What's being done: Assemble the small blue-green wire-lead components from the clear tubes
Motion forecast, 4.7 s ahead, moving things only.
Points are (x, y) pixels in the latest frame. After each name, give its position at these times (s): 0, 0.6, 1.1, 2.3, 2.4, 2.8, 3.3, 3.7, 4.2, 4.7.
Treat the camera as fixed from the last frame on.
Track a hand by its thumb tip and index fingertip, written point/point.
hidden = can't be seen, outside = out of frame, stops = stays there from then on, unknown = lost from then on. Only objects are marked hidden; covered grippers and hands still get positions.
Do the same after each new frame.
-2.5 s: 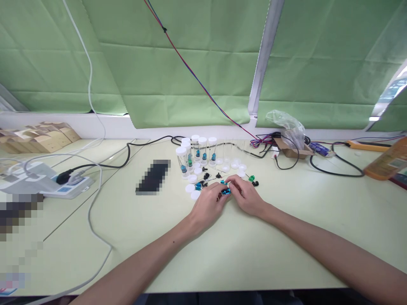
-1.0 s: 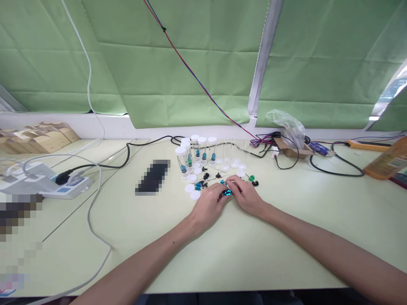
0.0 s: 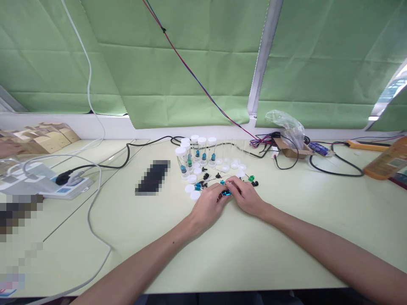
blue-green wire-lead component: (226, 193) (226, 194) (225, 193) (225, 185) (225, 184) (225, 188) (224, 189) (225, 190) (226, 184) (225, 182)
left hand: (227, 194)/(233, 194) (228, 195)/(233, 195) (226, 194)/(231, 194) (218, 186)/(228, 175) (219, 185)/(223, 172) (221, 183)/(224, 184) (222, 185)/(225, 188) (223, 186)/(226, 190) (222, 182)/(223, 191) (217, 164)/(219, 157)
right hand: (229, 184)/(225, 187) (230, 185)/(223, 186) (228, 186)/(224, 187) (226, 191)/(222, 185) (226, 190)/(223, 184) (225, 192)/(222, 188) (224, 193)/(222, 190) (225, 193)/(223, 194) (226, 187)/(224, 186) (227, 185)/(225, 184)

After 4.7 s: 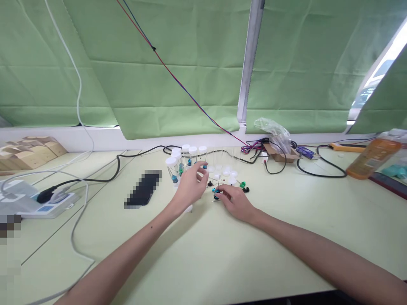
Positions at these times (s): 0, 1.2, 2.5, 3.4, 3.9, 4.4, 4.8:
blue-green wire-lead component: (216, 191) (217, 191) (229, 182) (222, 187) (221, 189) (219, 190) (216, 192)
clear plastic tube: hidden (211, 160) (213, 193) stops
left hand: (208, 174)/(210, 166) (219, 156)/(216, 158) (218, 196)/(215, 187) stops
right hand: (218, 194)/(216, 193) (219, 193)/(217, 193) (233, 181)/(231, 181) (225, 185)/(224, 186) (226, 181)/(223, 186) (228, 180)/(225, 188) (223, 184)/(224, 186)

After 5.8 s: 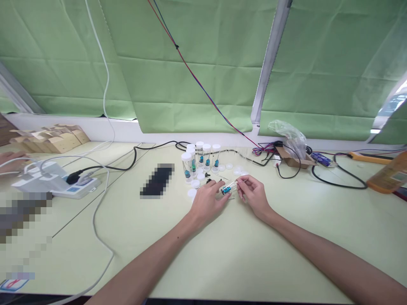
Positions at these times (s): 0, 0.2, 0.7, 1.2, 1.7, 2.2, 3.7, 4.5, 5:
blue-green wire-lead component: (226, 190) (228, 190) (226, 190) (227, 191) (226, 192) (226, 193) (221, 194) (218, 192) (217, 190)

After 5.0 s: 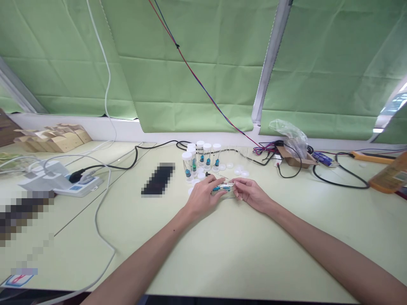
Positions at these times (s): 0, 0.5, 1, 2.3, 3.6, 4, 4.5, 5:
left hand: (225, 191)/(226, 180) (225, 193)/(227, 183) (228, 195)/(229, 186) (228, 196)/(230, 187) (229, 188)/(225, 181) stops
right hand: (236, 183)/(231, 182) (236, 187)/(229, 187) (235, 189)/(233, 192) (233, 192)/(236, 195) (227, 199)/(226, 189) (227, 203)/(224, 195) (229, 196)/(225, 195) (230, 194)/(230, 197)

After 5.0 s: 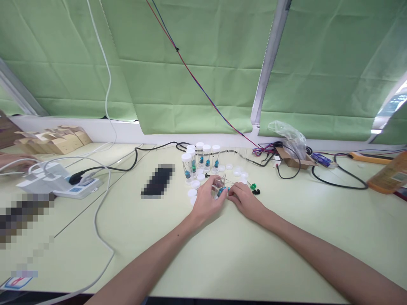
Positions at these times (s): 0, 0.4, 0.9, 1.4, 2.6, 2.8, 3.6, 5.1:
right hand: (229, 195)/(230, 198) (228, 197)/(229, 198) (229, 196)/(230, 199) (230, 193)/(231, 197) (239, 183)/(237, 183) stops

